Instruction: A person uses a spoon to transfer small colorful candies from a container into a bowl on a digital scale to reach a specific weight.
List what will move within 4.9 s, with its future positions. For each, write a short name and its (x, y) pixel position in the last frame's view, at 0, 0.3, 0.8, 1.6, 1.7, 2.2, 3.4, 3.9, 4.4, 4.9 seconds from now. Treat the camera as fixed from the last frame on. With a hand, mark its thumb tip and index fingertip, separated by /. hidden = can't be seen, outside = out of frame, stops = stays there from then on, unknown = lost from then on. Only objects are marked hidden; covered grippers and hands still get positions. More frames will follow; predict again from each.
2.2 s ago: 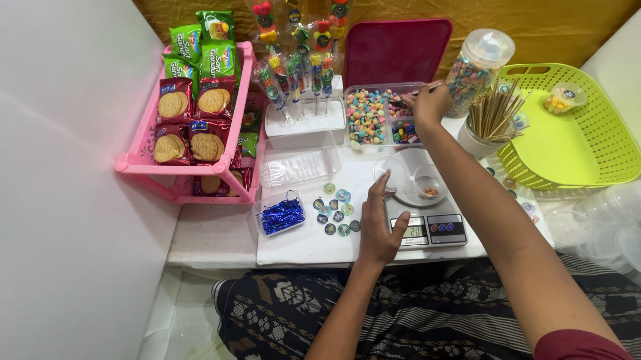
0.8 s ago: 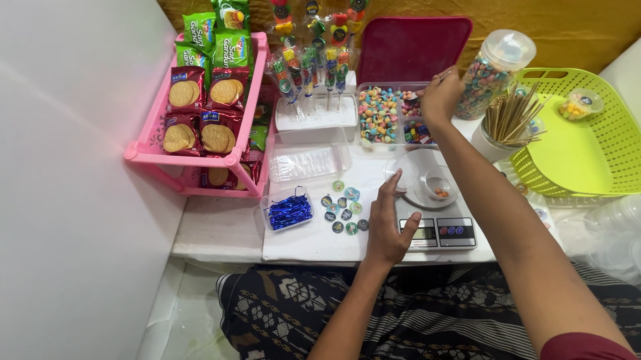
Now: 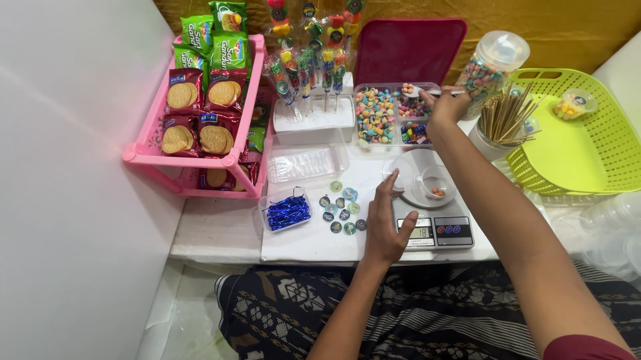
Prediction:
metal spoon: (429, 91) (433, 85) (473, 138) (462, 126) (449, 110) (422, 93) (423, 93) (420, 92) (423, 93) (423, 96)
right hand: (450, 91)/(447, 88) (457, 86)/(455, 84) (509, 133)/(505, 135) (461, 119)/(453, 123) (450, 105)/(442, 110) (424, 73)/(418, 88) (437, 74)/(424, 84) (425, 74)/(416, 87) (431, 76)/(421, 89) (434, 77)/(422, 89)

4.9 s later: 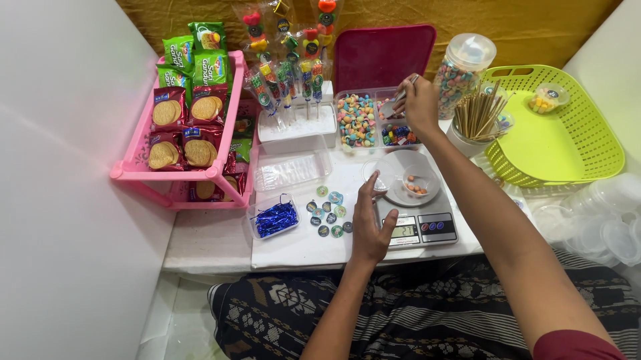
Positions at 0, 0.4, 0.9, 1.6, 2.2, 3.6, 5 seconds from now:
metal spoon: (400, 98) (402, 101) (405, 101) (405, 98) (406, 99) (407, 101) (436, 128)
right hand: (408, 80)/(398, 91) (414, 82)/(403, 93) (425, 81)/(411, 94) (415, 79)/(405, 94) (419, 78)/(408, 92) (428, 87)/(416, 94) (468, 114)/(450, 120)

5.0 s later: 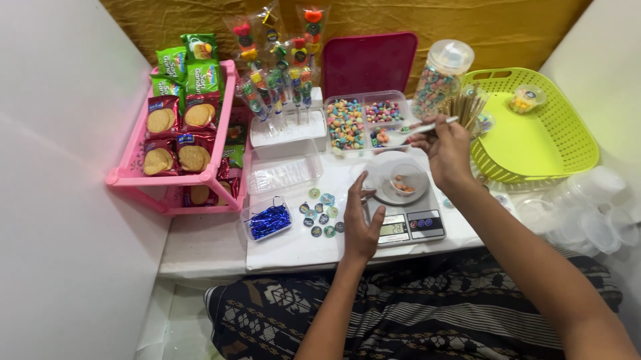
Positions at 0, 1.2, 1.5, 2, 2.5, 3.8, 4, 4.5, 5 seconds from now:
metal spoon: (418, 130) (431, 174) (432, 173) (438, 156) (423, 137) (380, 92) (375, 95) stops
right hand: (446, 115)/(430, 121) (444, 168)/(430, 172) (450, 162)/(434, 169) (470, 152)/(447, 154) (434, 136)/(423, 133) (379, 87)/(380, 93) (373, 89)/(374, 91) (375, 81)/(371, 88) (373, 83)/(368, 91)

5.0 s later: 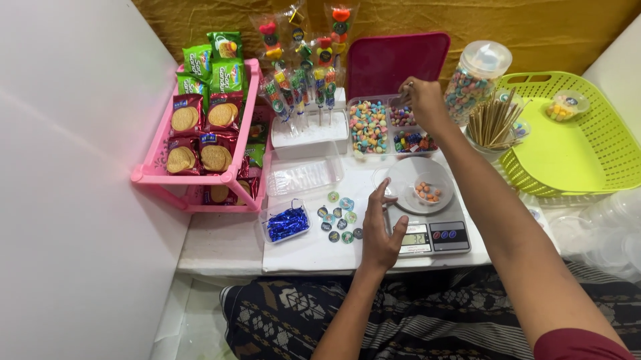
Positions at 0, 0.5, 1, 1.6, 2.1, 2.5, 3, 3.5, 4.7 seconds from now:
metal spoon: (403, 96) (413, 96) (413, 97) (411, 102) (410, 100) (411, 101) (414, 99) (408, 97) (415, 100)
right hand: (404, 85)/(398, 94) (426, 79)/(414, 89) (419, 83)/(411, 93) (422, 78)/(417, 92) (413, 78)/(415, 92) (407, 82)/(409, 94) (425, 81)/(417, 94) (408, 80)/(403, 92) (442, 90)/(428, 94)

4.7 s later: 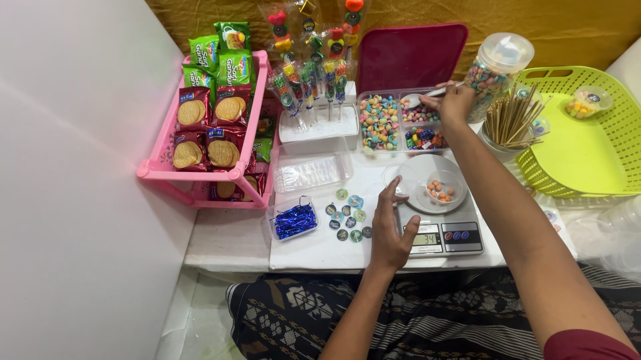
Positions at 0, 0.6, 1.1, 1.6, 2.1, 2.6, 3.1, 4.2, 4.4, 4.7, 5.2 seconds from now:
metal spoon: (428, 95) (430, 89) (462, 139) (473, 187) (478, 193) (474, 191) (483, 178) (442, 105) (437, 100) (437, 93) (438, 91)
right hand: (457, 85)/(441, 89) (463, 81)/(447, 84) (497, 129)/(478, 134) (486, 179)/(470, 183) (494, 189)/(472, 189) (496, 189)/(473, 188) (505, 178)/(482, 174) (450, 96)/(439, 101) (441, 91)/(437, 97) (436, 81)/(439, 92) (440, 73)/(434, 85)

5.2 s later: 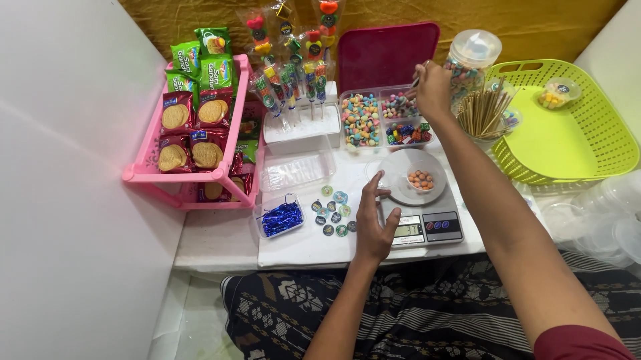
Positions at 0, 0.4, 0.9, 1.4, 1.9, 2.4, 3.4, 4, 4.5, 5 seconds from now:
right hand: (416, 66)/(412, 79) (410, 66)/(407, 72) (424, 73)/(419, 79) (435, 77)/(421, 87) (420, 74)/(414, 83) (415, 80)/(410, 86) (438, 83)/(426, 89) (428, 75)/(419, 87) (407, 76)/(407, 81) (419, 69)/(414, 82)

